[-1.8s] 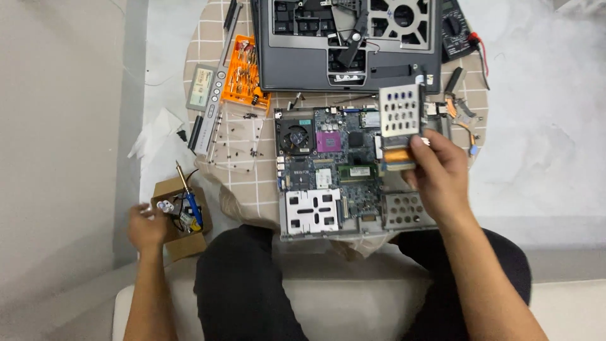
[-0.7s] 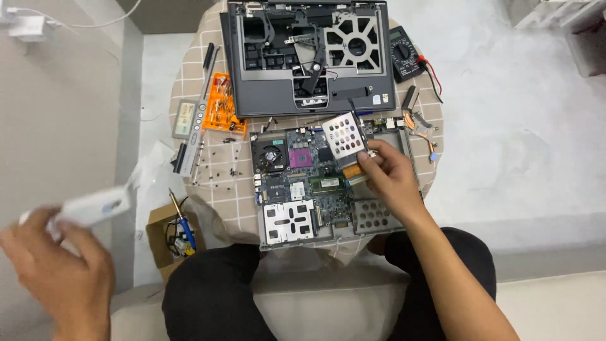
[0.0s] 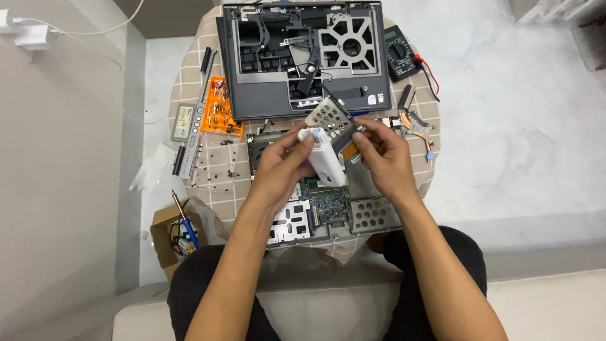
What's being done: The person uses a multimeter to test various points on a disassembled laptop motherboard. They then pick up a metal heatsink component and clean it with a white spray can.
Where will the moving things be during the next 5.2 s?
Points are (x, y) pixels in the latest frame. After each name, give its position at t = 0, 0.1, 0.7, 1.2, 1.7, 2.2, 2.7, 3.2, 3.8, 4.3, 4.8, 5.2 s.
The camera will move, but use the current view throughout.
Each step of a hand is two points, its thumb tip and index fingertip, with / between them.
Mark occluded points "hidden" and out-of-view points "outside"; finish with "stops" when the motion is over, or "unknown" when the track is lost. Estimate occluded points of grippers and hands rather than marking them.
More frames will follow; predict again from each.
perforated metal card cage with orange ribbon cable: (333, 123) (330, 124) (297, 129) (307, 128) (303, 125) (294, 119) (292, 119) (308, 122) (300, 123) (314, 128) (320, 134) (311, 127)
white cleaning brush tool: (324, 157) (323, 159) (363, 140) (352, 154) (360, 153) (381, 136) (386, 131) (398, 140) (376, 141) (358, 147) (379, 127) (357, 147)
left hand: (310, 139)/(315, 131) (311, 139)/(319, 132) (310, 139)/(309, 122) (306, 147)/(298, 107) (299, 142)/(294, 114) (288, 136)/(282, 114) (285, 135)/(279, 113) (307, 146)/(291, 125) (305, 144)/(286, 118) (310, 145)/(306, 124) (312, 150)/(309, 129) (305, 143)/(299, 122)
right hand: (356, 136)/(354, 121) (351, 137)/(348, 123) (344, 156)/(362, 130) (335, 165)/(356, 134) (345, 166)/(367, 139) (388, 129)/(382, 112) (363, 153)/(387, 116) (381, 136)/(391, 124) (376, 139)/(407, 101) (359, 150)/(383, 128) (365, 139)/(394, 128) (357, 150)/(382, 138)

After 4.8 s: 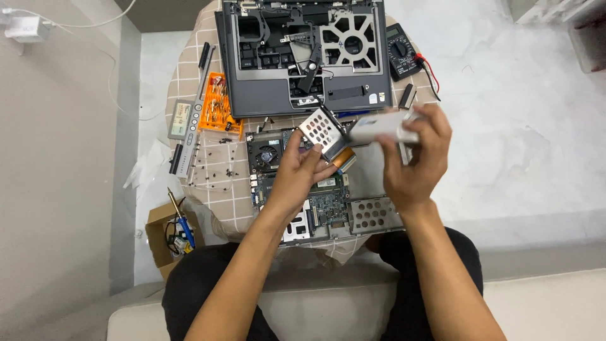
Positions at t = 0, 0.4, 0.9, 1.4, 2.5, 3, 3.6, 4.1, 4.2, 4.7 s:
perforated metal card cage with orange ribbon cable: (324, 134) (315, 127) (310, 126) (287, 144) (323, 177) (281, 164) (326, 187) (328, 182) stops
white cleaning brush tool: (383, 128) (361, 147) (356, 150) (352, 157) (369, 140) (429, 122) (416, 126) (414, 127) (417, 125) (405, 119)
black plastic strip with round silver spot: (309, 73) (309, 73) (309, 73) (309, 73) (309, 73) (309, 73) (309, 73) (309, 75) (308, 72) (328, 125)
left hand: (315, 150)/(311, 129) (308, 143)/(301, 121) (302, 139)/(290, 121) (245, 129)/(295, 102) (292, 135)/(347, 138) (289, 147)/(284, 145) (320, 166)/(313, 149) (309, 95)/(297, 78) (307, 91)/(299, 77) (314, 142)/(321, 126)
right hand: (370, 140)/(400, 129) (361, 151)/(388, 139) (361, 152)/(385, 141) (350, 167)/(375, 155) (363, 154)/(391, 143) (444, 118)/(470, 108) (427, 122)/(453, 109) (429, 120)/(452, 105) (431, 119)/(455, 105) (425, 120)/(448, 111)

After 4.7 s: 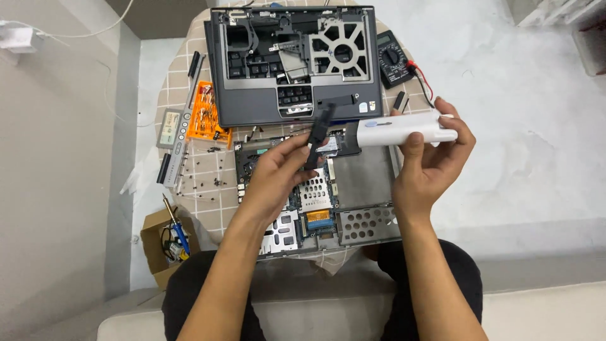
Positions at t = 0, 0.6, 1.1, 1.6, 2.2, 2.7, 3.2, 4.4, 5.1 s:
white cleaning brush tool: (398, 130) (389, 127) (408, 130) (398, 134) (348, 172) (384, 133) (378, 140) (362, 142) (382, 132)
black plastic strip with round silver spot: (319, 135) (326, 144) (323, 142) (327, 149) (314, 138) (319, 141) (316, 143) (319, 167) (319, 165)
left hand: (307, 152)/(314, 135) (310, 161)/(319, 144) (309, 162)/(317, 142) (312, 167)/(319, 152) (305, 154)/(308, 145) (306, 157)/(308, 151) (299, 153)/(311, 143) (318, 173)/(322, 140) (316, 168)/(320, 141)
right hand: (417, 131)/(441, 122) (374, 145)/(398, 143) (406, 139)/(437, 132) (387, 151)/(422, 132) (348, 185)/(382, 156) (382, 146)/(412, 124) (387, 148)/(420, 120) (354, 154)/(379, 134) (371, 144)/(394, 124)

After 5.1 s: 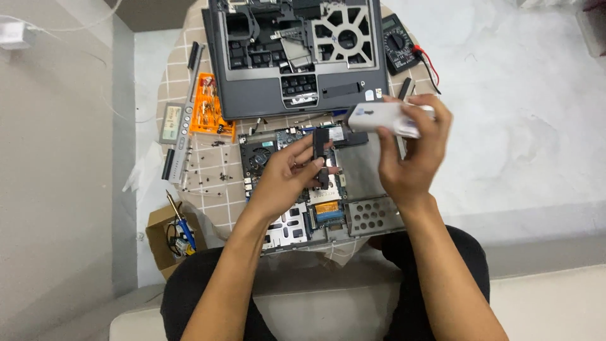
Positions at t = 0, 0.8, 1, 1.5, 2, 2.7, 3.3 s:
white cleaning brush tool: (386, 118) (337, 153) (338, 156) (379, 158) (371, 163) (366, 170) (362, 165)
black plastic strip with round silver spot: (321, 155) (306, 152) (298, 146) (305, 141) (313, 144) (315, 142) (328, 137)
left hand: (318, 159)/(321, 131) (295, 144)/(305, 127) (291, 140)/(294, 120) (298, 143)/(301, 113) (311, 150)/(314, 117) (312, 150)/(318, 119) (324, 147)/(322, 120)
right hand: (375, 132)/(399, 110) (335, 162)/(344, 143) (344, 158)/(353, 133) (381, 132)/(386, 113) (363, 136)/(366, 117) (347, 147)/(349, 129) (333, 148)/(343, 133)

